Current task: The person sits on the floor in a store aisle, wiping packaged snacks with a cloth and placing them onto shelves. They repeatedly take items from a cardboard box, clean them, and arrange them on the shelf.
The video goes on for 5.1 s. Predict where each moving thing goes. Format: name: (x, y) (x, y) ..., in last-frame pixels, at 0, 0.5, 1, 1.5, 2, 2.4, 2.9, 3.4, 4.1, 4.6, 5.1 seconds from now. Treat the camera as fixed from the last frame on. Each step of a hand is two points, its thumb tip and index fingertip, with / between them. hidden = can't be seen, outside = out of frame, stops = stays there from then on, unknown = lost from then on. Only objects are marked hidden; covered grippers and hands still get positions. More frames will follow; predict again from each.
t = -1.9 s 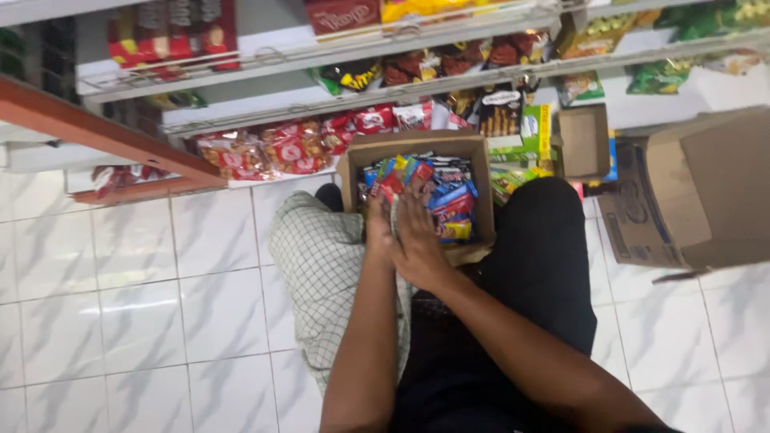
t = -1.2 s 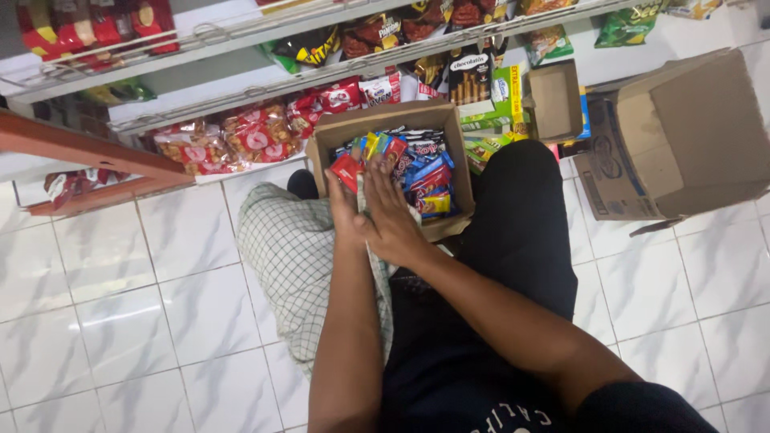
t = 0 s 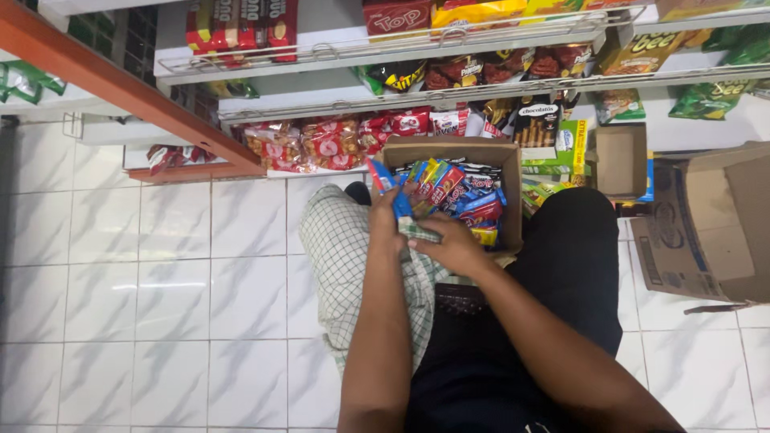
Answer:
red and blue Slai O'lai snack pack: (391, 192) (413, 183) (393, 189) (401, 195) (413, 201) (417, 203) (413, 202) (410, 200) (417, 203) (416, 200) (410, 204)
left hand: (396, 188)/(398, 178) (407, 181)/(428, 174) (378, 183)/(410, 172) (395, 189)/(423, 181) (401, 187)/(424, 179) (403, 186)/(426, 179) (404, 191)/(425, 183) (399, 187)/(416, 174) (412, 184)/(437, 179) (398, 185)/(420, 176) (393, 183)/(412, 171)
right hand: (414, 246)/(418, 225) (426, 218)/(435, 201) (395, 251)/(406, 207) (395, 243)/(408, 202) (405, 223)/(419, 185) (407, 224)/(426, 188) (413, 220)/(429, 187) (408, 229)/(421, 192) (412, 222)/(427, 185) (418, 222)/(431, 187) (425, 213)/(445, 186)

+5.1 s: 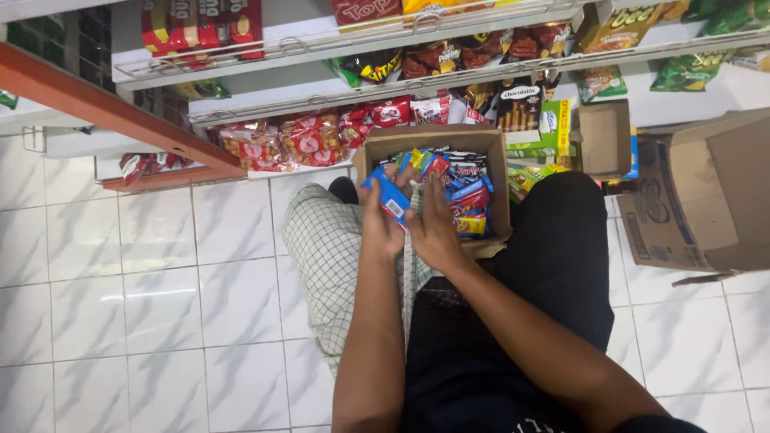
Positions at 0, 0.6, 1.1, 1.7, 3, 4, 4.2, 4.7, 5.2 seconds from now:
red and blue Slai O'lai snack pack: (392, 200) (374, 185) (375, 198) (390, 181) (373, 187) (391, 192) (384, 195) (395, 193) (395, 197)
black handheld barcode scanner: hidden hidden hidden hidden (431, 227) (434, 212) (431, 187) (429, 178) (414, 183)
left hand: (374, 180)/(393, 166) (376, 183)/(391, 177) (361, 180)/(379, 176) (378, 183)/(398, 176) (371, 180)/(369, 176) (400, 182)/(395, 184) (384, 178)/(393, 178) (383, 174)/(400, 175) (384, 181)/(398, 179)
right hand: (408, 209)/(428, 179) (400, 214)/(404, 218) (411, 204)/(420, 197) (403, 213)/(411, 209) (437, 208)/(442, 209) (424, 223)/(435, 212) (425, 199)/(442, 182) (422, 202)/(442, 153) (412, 209)/(419, 177)

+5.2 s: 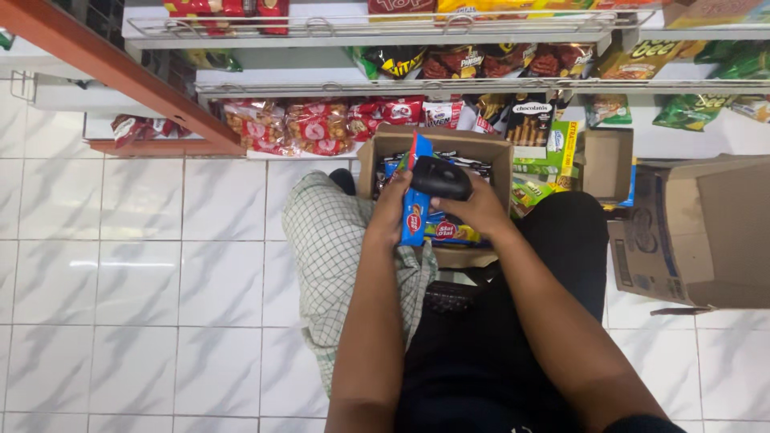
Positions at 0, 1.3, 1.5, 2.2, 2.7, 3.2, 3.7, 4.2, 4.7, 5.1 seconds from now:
red and blue Slai O'lai snack pack: (416, 192) (413, 197) (401, 191) (415, 189) (504, 28) outside outside outside outside hidden
black handheld barcode scanner: (440, 179) (445, 186) (442, 195) (439, 206) (401, 209) stops
left hand: (407, 175)/(421, 175) (418, 181)/(417, 181) (412, 184)/(404, 178) (422, 182)/(411, 166) (515, 35)/(512, 8) unknown
right hand: (434, 206)/(443, 174) (439, 210)/(443, 193) (442, 216)/(449, 197) (437, 198)/(436, 199) (559, 116)/(566, 79) unknown

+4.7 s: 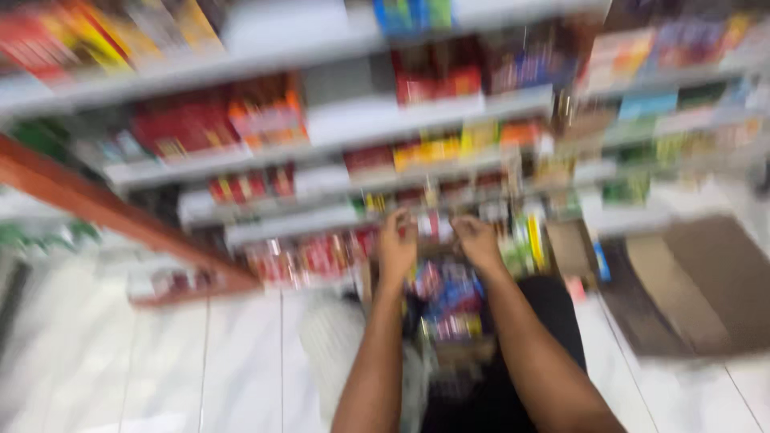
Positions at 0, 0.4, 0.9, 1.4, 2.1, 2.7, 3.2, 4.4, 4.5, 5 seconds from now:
red and blue Slai O'lai snack pack: hidden hidden (418, 310) (413, 311) (410, 312) (378, 301) (375, 315) (374, 306) stops
white and green checked cloth: (343, 358) (343, 358) (343, 358) (343, 358) (343, 358) (343, 409) (340, 383) (331, 373) stops
left hand: (413, 226)/(406, 214) (410, 320)/(410, 322) (411, 331)/(412, 332) (416, 334)/(416, 335) (417, 320)/(404, 309) (377, 279)/(376, 277) (361, 291)/(374, 288) (348, 303)/(373, 288) (339, 305)/(363, 287) (339, 303)/(364, 285)
right hand: (456, 226)/(452, 228) (442, 322)/(440, 328) (424, 321)/(427, 323) (423, 310)/(424, 307) (426, 296)/(421, 292) (423, 389)/(432, 385) (401, 325)/(400, 319) (372, 353)/(375, 316) (369, 369)/(370, 329) (370, 370)/(371, 327)

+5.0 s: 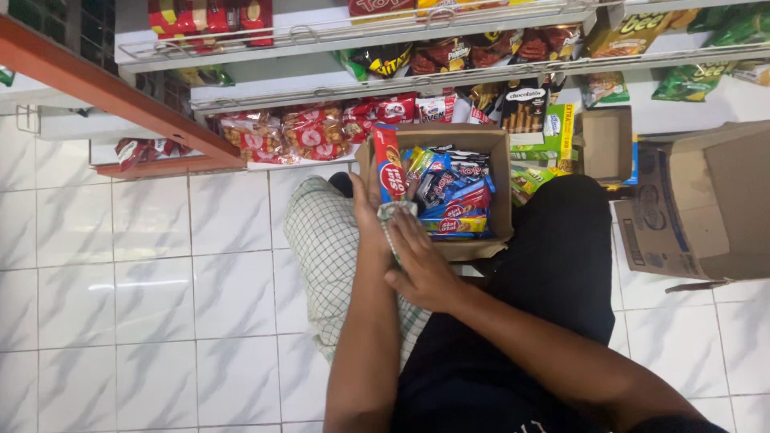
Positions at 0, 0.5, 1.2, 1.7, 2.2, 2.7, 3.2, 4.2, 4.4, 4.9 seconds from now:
red and blue Slai O'lai snack pack: (392, 182) (410, 194) (419, 210) (386, 196) (363, 179) (400, 173) (407, 182) (422, 204) (426, 212) (380, 188)
left hand: (352, 177)/(384, 155) (372, 174)/(408, 157) (390, 180)/(426, 164) (370, 177)/(361, 160) (357, 171)/(369, 162) (373, 177)/(404, 159) (371, 174)/(405, 158) (391, 179)/(425, 164) (409, 183)/(441, 170) (369, 177)/(372, 154)
right hand: (391, 265)/(395, 214) (402, 243)/(412, 197) (410, 226)/(423, 180) (399, 252)/(408, 205) (430, 219)/(431, 191) (400, 243)/(409, 195) (401, 249)/(411, 198) (417, 217)/(435, 175) (417, 210)/(438, 167) (381, 257)/(399, 204)

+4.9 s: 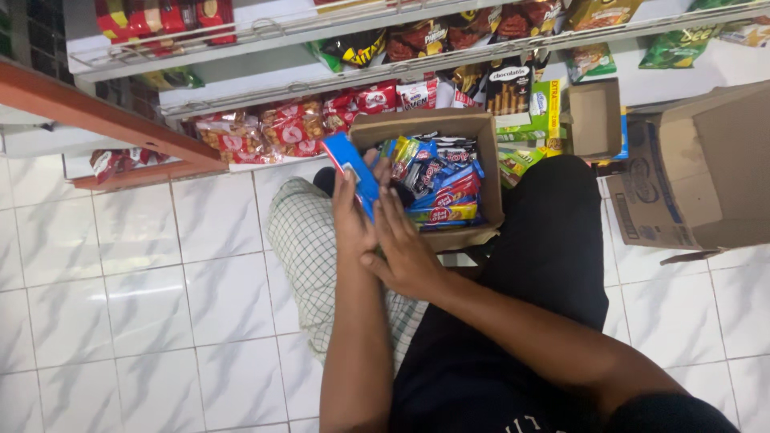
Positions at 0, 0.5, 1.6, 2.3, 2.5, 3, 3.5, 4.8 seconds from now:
red and blue Slai O'lai snack pack: (359, 183) (346, 184) (369, 185) (394, 178) (388, 181) (385, 188) (374, 187) (405, 159)
black handheld barcode scanner: (401, 195) (401, 195) (400, 195) (413, 169) (409, 176) (405, 175) (415, 176) hidden
left hand: (346, 173)/(348, 148) (326, 169)/(335, 160) (348, 170)/(372, 166) (404, 166)/(392, 140) (395, 172)/(390, 153) (396, 171)/(399, 160) (378, 167)/(380, 165) (398, 150)/(394, 138)
right hand: (363, 256)/(379, 199) (412, 221)/(412, 217) (404, 213)/(406, 191) (429, 191)/(430, 143) (421, 200)/(418, 170) (422, 200)/(420, 176) (427, 201)/(433, 177) (431, 180)/(424, 152)

